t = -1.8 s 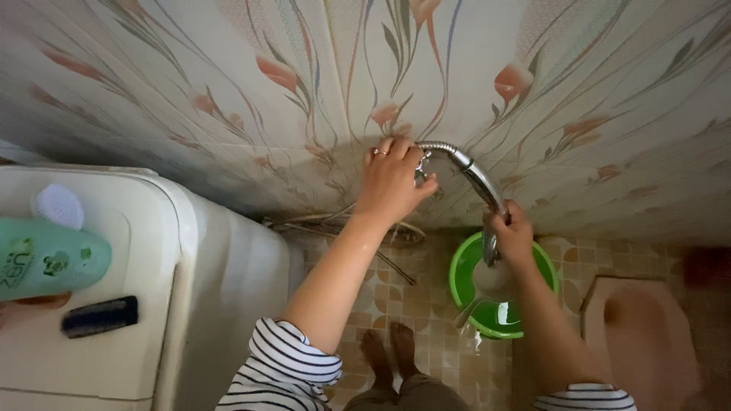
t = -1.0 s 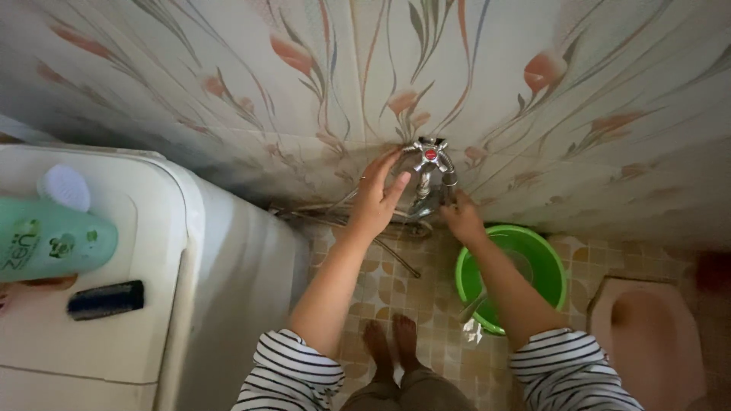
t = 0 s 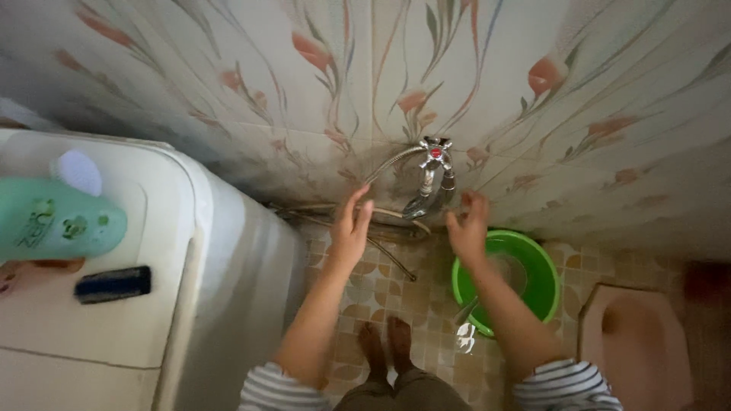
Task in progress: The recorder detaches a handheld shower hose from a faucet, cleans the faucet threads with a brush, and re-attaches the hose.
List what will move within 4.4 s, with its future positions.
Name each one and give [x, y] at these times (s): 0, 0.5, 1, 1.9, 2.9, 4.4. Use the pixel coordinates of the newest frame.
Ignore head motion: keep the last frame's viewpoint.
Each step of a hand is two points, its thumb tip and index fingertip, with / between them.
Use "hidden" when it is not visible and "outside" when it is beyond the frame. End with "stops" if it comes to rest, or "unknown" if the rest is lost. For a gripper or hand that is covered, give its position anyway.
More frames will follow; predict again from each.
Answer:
black scrub brush with blue bristles: [113, 284] [113, 284] [29, 305] [325, 260] [356, 278] [341, 275]
chrome cross faucet handle with red cap: [435, 152] [435, 152] [435, 152] [428, 173] [444, 155] [444, 155]
left hand: [369, 206]/[366, 189] [265, 297]/[261, 278] [184, 349]/[190, 328] [317, 260]/[332, 245] [353, 276]/[359, 269] [325, 272]/[350, 270]
right hand: [450, 213]/[462, 194] [302, 261]/[301, 241] [95, 302]/[71, 261] [410, 207]/[412, 178] [424, 202]/[418, 207] [427, 204]/[424, 208]

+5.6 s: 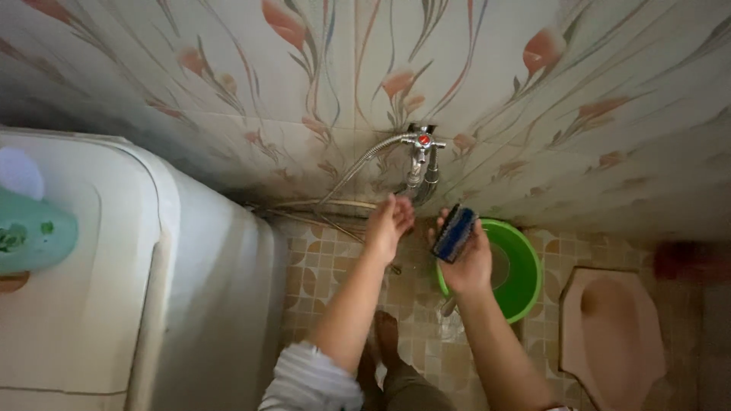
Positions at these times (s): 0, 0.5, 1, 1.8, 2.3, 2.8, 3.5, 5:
black scrub brush with blue bristles: [453, 233] [451, 252] [454, 191] [399, 186] [394, 195] [383, 181] [418, 194] [408, 192]
left hand: [393, 196]/[408, 204] [384, 164]/[393, 168] [397, 197]/[400, 183] [407, 219]/[405, 194] [398, 214]/[405, 201] [403, 215]/[409, 199] [404, 221]/[408, 197] [402, 207]/[408, 209]
right hand: [475, 224]/[456, 213] [473, 238]/[452, 230] [448, 198]/[469, 172] [409, 200]/[397, 173] [403, 209]/[394, 183] [393, 202]/[382, 173] [418, 206]/[412, 180] [412, 207]/[404, 183]

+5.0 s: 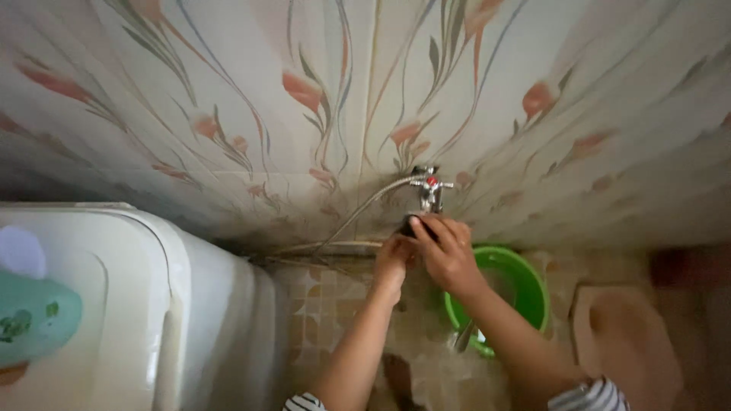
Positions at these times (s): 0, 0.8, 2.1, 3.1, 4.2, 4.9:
black scrub brush with blue bristles: [418, 227] [420, 267] [430, 221] [400, 224] [436, 248] [432, 226]
left hand: [410, 241]/[415, 242] [395, 207]/[394, 195] [416, 240]/[422, 229] [419, 254]/[421, 235] [414, 264]/[409, 228] [413, 268]/[410, 229]
right hand: [423, 241]/[414, 219] [431, 254]/[427, 249] [430, 234]/[427, 214] [410, 239]/[398, 218] [445, 234]/[440, 223] [439, 213]/[439, 216]

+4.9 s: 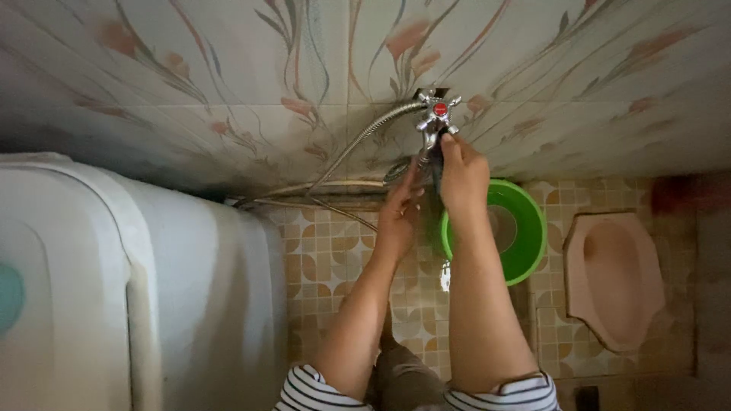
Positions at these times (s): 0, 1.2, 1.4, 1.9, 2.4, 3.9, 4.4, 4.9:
black scrub brush with blue bristles: [440, 160] [443, 158] [441, 181] [442, 160] [453, 148] [420, 178] [423, 179] [417, 182]
left hand: [415, 210]/[414, 164] [421, 213]/[418, 170] [425, 210]/[419, 164] [416, 216]/[423, 171] [414, 214]/[413, 168] [369, 246]/[365, 221] [374, 247]/[371, 225] [372, 248]/[368, 227]
right hand: [451, 144]/[448, 147] [458, 135]/[454, 143] [458, 150]/[456, 152] [458, 134]/[456, 136] [475, 138]/[466, 129] [419, 195]/[401, 178] [423, 193]/[405, 175] [420, 197]/[400, 179]

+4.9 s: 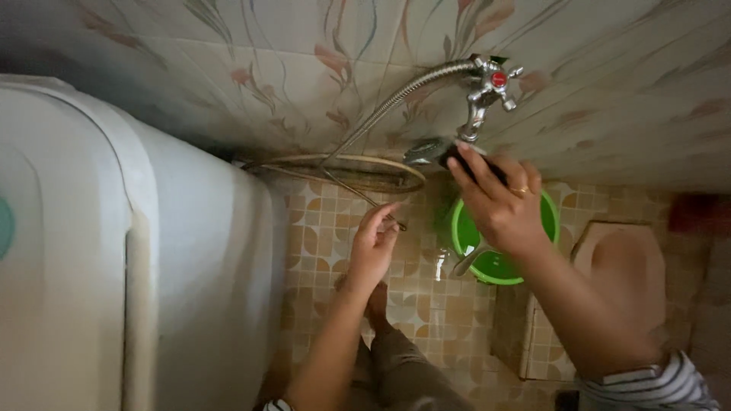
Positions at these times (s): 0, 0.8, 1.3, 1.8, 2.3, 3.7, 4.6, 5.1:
black scrub brush with blue bristles: [471, 163] [439, 141] [456, 144] [465, 178] [481, 154] [497, 170] [486, 189] [510, 154]
left hand: [396, 227]/[395, 205] [389, 232]/[388, 209] [386, 235]/[386, 215] [376, 235]/[378, 218] [376, 234]/[379, 218] [438, 172]/[432, 147] [484, 129]/[479, 110] [472, 136]/[464, 112]
right hand: [469, 181]/[453, 157] [439, 165]/[425, 135] [449, 165]/[441, 138] [480, 173]/[488, 150] [498, 139]/[488, 122] [516, 162]/[515, 141] [503, 182]/[495, 164] [513, 161]/[529, 133]

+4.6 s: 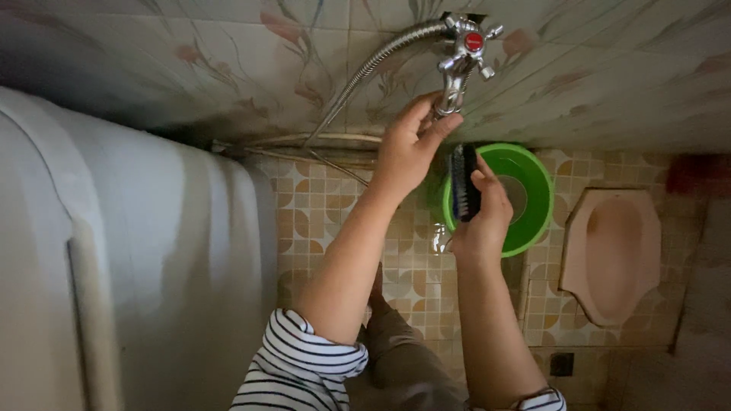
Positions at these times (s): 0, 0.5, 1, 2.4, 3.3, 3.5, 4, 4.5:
black scrub brush with blue bristles: [465, 183] [485, 148] [464, 127] [471, 112] [450, 179] [411, 172] [412, 126] [420, 106]
left hand: [456, 120]/[451, 98] [444, 128]/[434, 102] [428, 128]/[418, 117] [436, 133]/[419, 129] [412, 180]/[413, 168] [413, 178]/[407, 158] [417, 113]/[413, 102] [432, 97]/[425, 96]
right hand: [481, 176]/[474, 154] [487, 156]/[505, 123] [476, 109]/[467, 98] [488, 88]/[472, 83] [438, 185]/[471, 159] [412, 184]/[432, 163] [453, 216]/[484, 164] [447, 170]/[470, 115]

